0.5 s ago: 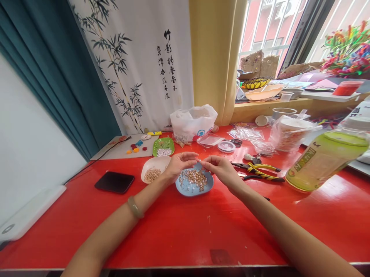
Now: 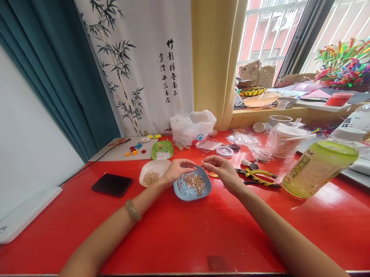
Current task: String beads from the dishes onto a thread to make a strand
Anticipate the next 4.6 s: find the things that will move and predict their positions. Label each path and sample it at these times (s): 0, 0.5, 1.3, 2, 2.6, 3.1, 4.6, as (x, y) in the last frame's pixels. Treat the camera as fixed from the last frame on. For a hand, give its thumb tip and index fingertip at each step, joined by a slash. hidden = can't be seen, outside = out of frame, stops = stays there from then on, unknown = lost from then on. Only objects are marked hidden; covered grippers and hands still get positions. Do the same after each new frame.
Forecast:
thin thread with small beads: (200, 165) (211, 157) (215, 157) (213, 157) (203, 163) (200, 164) (196, 162)
left hand: (196, 171)/(195, 166) (199, 183)/(201, 185) (201, 186)/(203, 188) (203, 174)/(205, 171) (201, 165)/(201, 164) (201, 164)/(201, 167) (197, 158)/(196, 161)
right hand: (204, 164)/(204, 162) (213, 156)/(210, 152) (217, 153)/(215, 150) (214, 155)/(211, 152) (206, 164)/(203, 154) (203, 167)/(199, 161) (199, 167)/(197, 170)

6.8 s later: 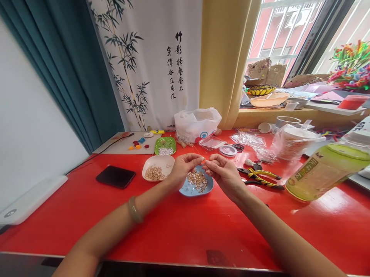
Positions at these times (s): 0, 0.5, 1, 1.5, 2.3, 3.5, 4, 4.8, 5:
right hand: (207, 162)/(210, 161) (208, 163)/(210, 163) (209, 164)/(209, 164) (209, 163)/(212, 164) (209, 164)/(210, 163) (207, 163)/(211, 163) (207, 164)/(210, 163) (206, 164)/(204, 167) (205, 166)/(205, 168)

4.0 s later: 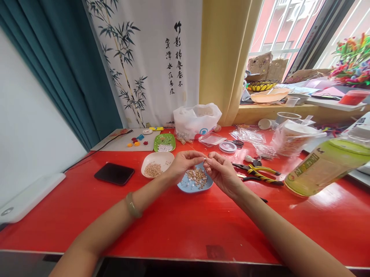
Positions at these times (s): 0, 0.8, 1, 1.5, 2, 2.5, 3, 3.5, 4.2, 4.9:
thin thread with small beads: (206, 158) (204, 159) (205, 160) (209, 162) (232, 142) (238, 139) (250, 141) (258, 141) (233, 148) (231, 149)
left hand: (204, 159)/(204, 158) (204, 160)/(202, 160) (204, 160)/(203, 160) (208, 166)/(207, 168) (212, 184)/(211, 185) (199, 174)/(201, 174) (202, 179)/(204, 182) (203, 181)/(203, 183) stops
right hand: (207, 160)/(210, 160) (206, 160)/(205, 163) (205, 163)/(206, 165) (210, 155)/(205, 157) (236, 140)/(236, 140) (240, 137)/(242, 137) (265, 130)/(259, 135) (279, 127)/(272, 131) (241, 145)/(241, 148) (235, 147)/(238, 151)

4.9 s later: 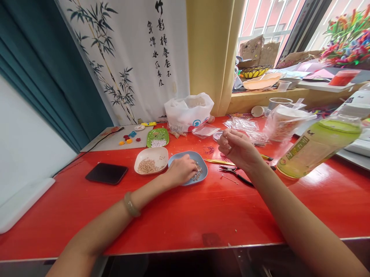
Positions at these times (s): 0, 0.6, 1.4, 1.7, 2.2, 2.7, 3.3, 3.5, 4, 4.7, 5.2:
thin thread with small beads: (221, 137) (209, 142) (194, 152) (195, 152) (194, 152) (194, 152) (194, 150) (194, 150) (194, 153) (194, 157) (193, 153)
left hand: (197, 172)/(196, 174) (200, 161)/(199, 163) (193, 150)/(193, 154) (195, 151)/(194, 154) (194, 151)/(194, 154) (194, 151)/(194, 153) (193, 151)/(194, 150) (192, 151)/(195, 150) (193, 151)/(195, 150) (194, 150)/(194, 151) (189, 146)/(190, 146)
right hand: (226, 134)/(229, 139) (212, 141)/(214, 146) (195, 153)/(198, 158) (195, 153)/(198, 158) (196, 153)/(198, 158) (194, 153)/(198, 158) (195, 152)/(197, 154) (195, 152)/(197, 152) (196, 157)/(194, 157) (195, 166)/(194, 169) (197, 160)/(194, 164)

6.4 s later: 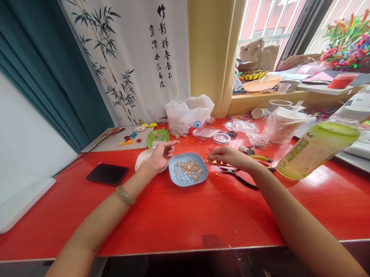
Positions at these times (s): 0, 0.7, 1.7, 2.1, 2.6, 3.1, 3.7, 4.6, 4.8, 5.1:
thin thread with small beads: (194, 151) (200, 154) (202, 150) (198, 150) (196, 155) stops
left hand: (176, 143)/(177, 142) (195, 158)/(198, 157) (196, 173)/(198, 175) (194, 153)/(193, 151) stops
right hand: (209, 159)/(208, 163) (201, 148)/(201, 152) (204, 148)/(201, 149) (202, 149)/(198, 147) (197, 157)/(199, 162) stops

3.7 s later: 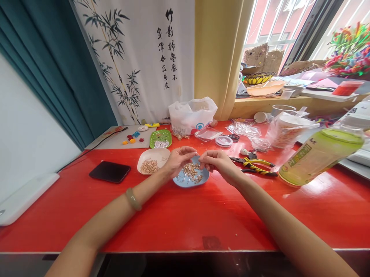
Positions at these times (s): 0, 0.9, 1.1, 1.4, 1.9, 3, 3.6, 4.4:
thin thread with small beads: (199, 157) (199, 157) (199, 157) (199, 158) (199, 158) (204, 152) stops
left hand: (195, 154)/(194, 152) (195, 154)/(194, 151) (194, 155)/(194, 151) (194, 154)/(194, 151) (196, 156)/(195, 153) (198, 173)/(202, 172) (200, 171)/(202, 172) (200, 171)/(204, 175)
right hand: (201, 160)/(202, 164) (200, 160)/(202, 164) (200, 160)/(202, 164) (201, 160)/(202, 164) (200, 160)/(202, 164) (204, 150)/(206, 155) (206, 150)/(207, 154) (207, 149)/(208, 154)

